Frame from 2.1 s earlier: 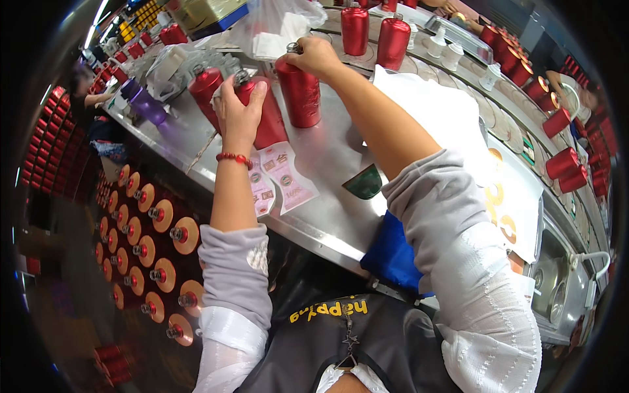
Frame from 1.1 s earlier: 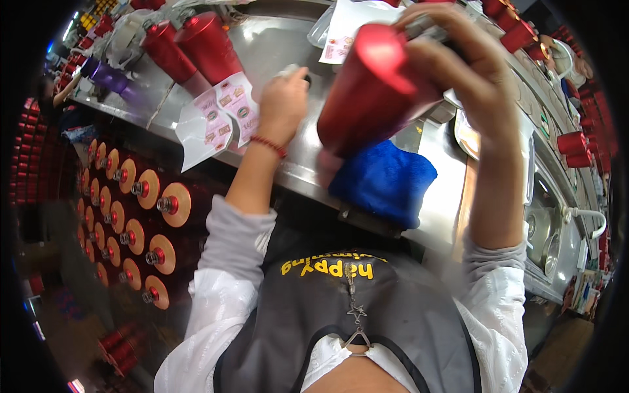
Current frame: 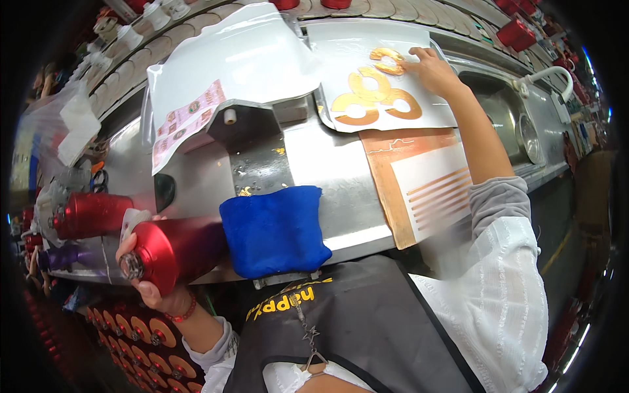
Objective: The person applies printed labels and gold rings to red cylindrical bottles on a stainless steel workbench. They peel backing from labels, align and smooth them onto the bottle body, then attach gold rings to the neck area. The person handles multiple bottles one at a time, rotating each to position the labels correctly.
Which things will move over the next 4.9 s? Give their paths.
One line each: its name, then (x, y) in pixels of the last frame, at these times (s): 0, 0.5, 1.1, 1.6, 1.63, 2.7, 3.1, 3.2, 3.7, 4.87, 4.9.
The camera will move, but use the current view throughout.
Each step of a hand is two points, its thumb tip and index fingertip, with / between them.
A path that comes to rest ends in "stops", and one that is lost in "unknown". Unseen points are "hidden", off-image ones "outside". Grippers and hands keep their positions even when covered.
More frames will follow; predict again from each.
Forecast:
red bottle: (177, 252) (167, 259) (171, 257) (171, 257) (171, 257) (171, 257) (167, 254) (166, 245) (167, 232) (166, 246) (164, 247)
pink printed label sheet: (136, 224) (136, 224) (157, 229) (115, 236) (110, 230) (281, 54) stops
gold ring decal: (388, 61) (436, 73) (436, 79) (436, 89) (436, 89) (429, 47) (422, 66) (406, 48) (158, 166) (151, 271) (151, 271)
left hand: (138, 286)/(130, 231) (133, 287)/(129, 229) (130, 223)/(121, 222) (90, 227)/(86, 231) (79, 218)/(75, 223) (60, 281)/(58, 216) (191, 293)/(123, 236) (201, 275)/(123, 236) (188, 254)/(124, 230) (158, 271)/(133, 245) (158, 274)/(132, 245)
right hand: (422, 71)/(402, 63) (451, 61)/(446, 57) (309, 32)/(298, 32) (385, 43)/(376, 39) (393, 42)/(385, 38) (441, 54)/(446, 56) (423, 59)/(432, 62) (411, 49)/(417, 57) (195, 126)/(193, 139) (154, 235)/(164, 235) (156, 236)/(167, 236)

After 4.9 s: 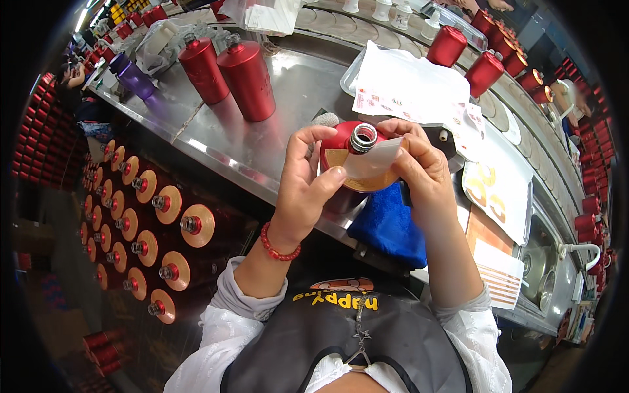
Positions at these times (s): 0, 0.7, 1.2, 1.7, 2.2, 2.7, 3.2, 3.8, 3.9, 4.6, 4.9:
gold ring decal: (366, 165) (363, 150) (363, 147) (362, 147) (366, 148) stops
large white-backed label sheet: hidden hidden hidden hidden hidden (485, 15) (546, 65) (517, 392) outside (455, 371) (445, 326)
dark green scraper: hidden (403, 186) (402, 189) (407, 168) (500, 155) (552, 150) (581, 149) outside outside hidden hidden
left hand: (346, 173)/(336, 132) (332, 162)/(331, 120) (338, 166)/(333, 124) (343, 168)/(332, 125) (337, 171)/(326, 125) (316, 174)/(315, 129) (276, 169)/(283, 114) (444, 355)/(474, 327) (447, 356)/(476, 327) (435, 332)/(443, 325) (444, 326)/(437, 318)
right hand: (390, 151)/(386, 159) (395, 138)/(372, 140) (390, 151)/(381, 152) (377, 165)/(384, 159) (377, 171)/(383, 133) (478, 47)/(499, 40) (587, 118)/(586, 108) outside outside (444, 383)/(451, 384) (424, 345)/(429, 346)

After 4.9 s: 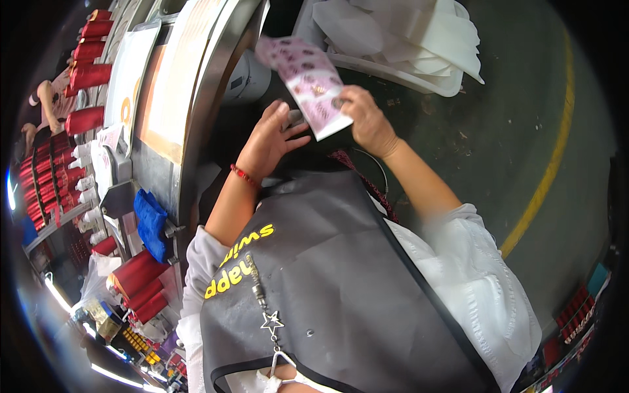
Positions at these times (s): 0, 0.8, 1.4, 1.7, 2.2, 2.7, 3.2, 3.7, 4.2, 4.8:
red bottle: (138, 273) (138, 273) (138, 273) (138, 273) (138, 273) (137, 271) (137, 271) (143, 270) (151, 269) (145, 270)
gold ring decal: (117, 285) (117, 285) (117, 285) (117, 285) (117, 285) (120, 288) (119, 287) (123, 282) (131, 281) (126, 283)
large white-backed label sheet: (307, 84) (280, 93) hidden hidden hidden hidden hidden hidden hidden hidden
gold ring decal: hidden hidden hidden hidden hidden hidden hidden (98, 156) (100, 144) (140, 50)
left hand: (282, 106)/(294, 101) (257, 112)/(258, 96) (247, 143)/(255, 139) (233, 200)/(225, 176) (145, 324)/(138, 313) (131, 295)/(128, 284) (130, 297)/(129, 279) (134, 295)/(136, 279) (139, 297)/(146, 281) (136, 296)/(137, 280)
right hand: (350, 110)/(345, 105) (314, 82)/(307, 85) (275, 46)/(280, 41) (280, 30)/(284, 24) (296, 19)/(299, 15) (122, 219)/(123, 214) (105, 249)/(98, 240) (88, 144)/(85, 147) (100, 138)/(100, 127) (145, 48)/(157, 23)

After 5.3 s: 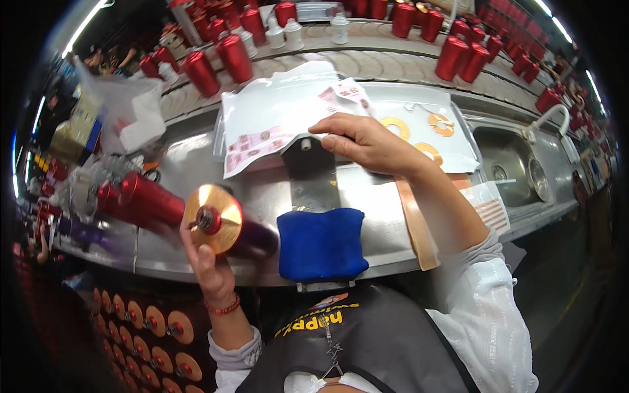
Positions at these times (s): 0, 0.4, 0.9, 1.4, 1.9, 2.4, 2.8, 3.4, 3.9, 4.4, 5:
red bottle: (231, 227) (238, 219) (243, 218) (244, 219) (243, 216) (250, 211) (252, 209) (262, 195) (250, 203) (239, 214) (240, 217)
gold ring decal: (212, 219) (216, 218) (219, 215) (219, 215) (217, 214) (227, 212) (230, 203) (239, 193) (226, 202) (214, 213) (216, 217)
dark green scraper: hidden hidden (277, 220) (271, 215) (266, 210) (281, 219) hidden hidden hidden (268, 195) (266, 194)
left hand: (198, 248)/(192, 206) (220, 237)/(208, 197) (217, 233)/(208, 194) (209, 226)/(211, 191) (212, 227)/(206, 193) (220, 226)/(211, 190) (254, 234)/(223, 222) (277, 229)/(265, 222) (250, 244)/(232, 223) (230, 231)/(194, 217) (242, 238)/(213, 227)
right hand: (328, 141)/(319, 130) (245, 214)/(242, 178) (244, 205)/(241, 184) (241, 208)/(239, 185) (240, 208)/(239, 186) (255, 197)/(250, 188) (259, 203)/(257, 185) (263, 197)/(258, 177) (266, 205)/(262, 190) (240, 204)/(245, 192) (239, 202)/(244, 193)

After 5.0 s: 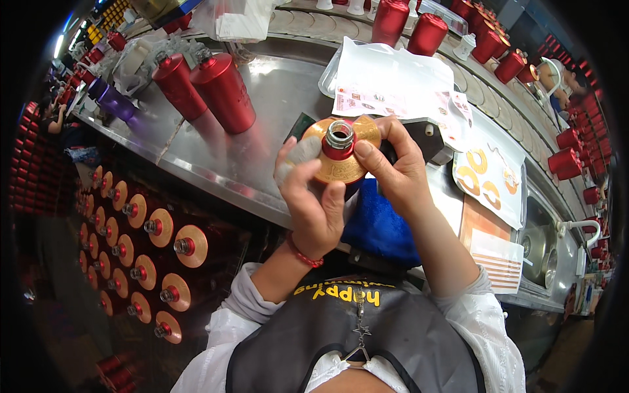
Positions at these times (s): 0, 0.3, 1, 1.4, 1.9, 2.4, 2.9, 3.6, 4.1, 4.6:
red bottle: (338, 161) (330, 162) (324, 170) (328, 169) (314, 171) (317, 159) (319, 157) (320, 156) (327, 164) (310, 165)
gold ring decal: (339, 149) (331, 151) (324, 159) (327, 157) (313, 157) (315, 150) (318, 144) (319, 146) (322, 145) (283, 131)
dark green scraper: (388, 153) (383, 158) (378, 165) (381, 163) (389, 187) (382, 184) (375, 181) hidden hidden hidden
left hand: (344, 185)/(317, 159) (340, 190)/(331, 179) (332, 193)/(282, 152) (337, 181)/(284, 135) (278, 167)/(267, 124) (327, 186)/(291, 141) (305, 172)/(298, 161) (315, 175)/(295, 135) (306, 169)/(286, 130) (259, 161)/(250, 126)
right hand: (358, 146)/(362, 140) (351, 152)/(361, 144) (345, 158)/(360, 149) (351, 147)/(359, 145) (372, 158)/(355, 134) (363, 184)/(337, 161) (363, 189)/(330, 170) (363, 187)/(340, 160) (356, 198)/(338, 165) (482, 263)/(483, 254)

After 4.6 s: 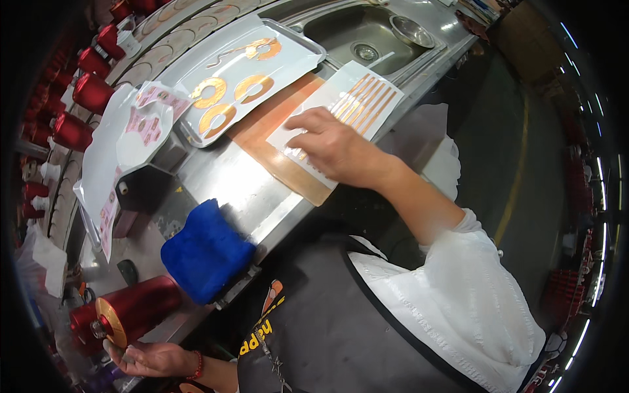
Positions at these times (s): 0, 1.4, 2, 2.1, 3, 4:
thin gold strip decal: (228, 55) (228, 55) (221, 57) (220, 60) (203, 63) outside
left hand: (126, 352)/(107, 344) (140, 339)/(108, 343) (146, 339)/(113, 333) (146, 339)/(110, 328) (150, 340)/(113, 331) (172, 319)/(164, 315)
right hand: (308, 151)/(295, 147) (253, 32)/(248, 33) (239, 49)/(234, 50) (236, 51)/(229, 54) (215, 54)/(208, 53) outside

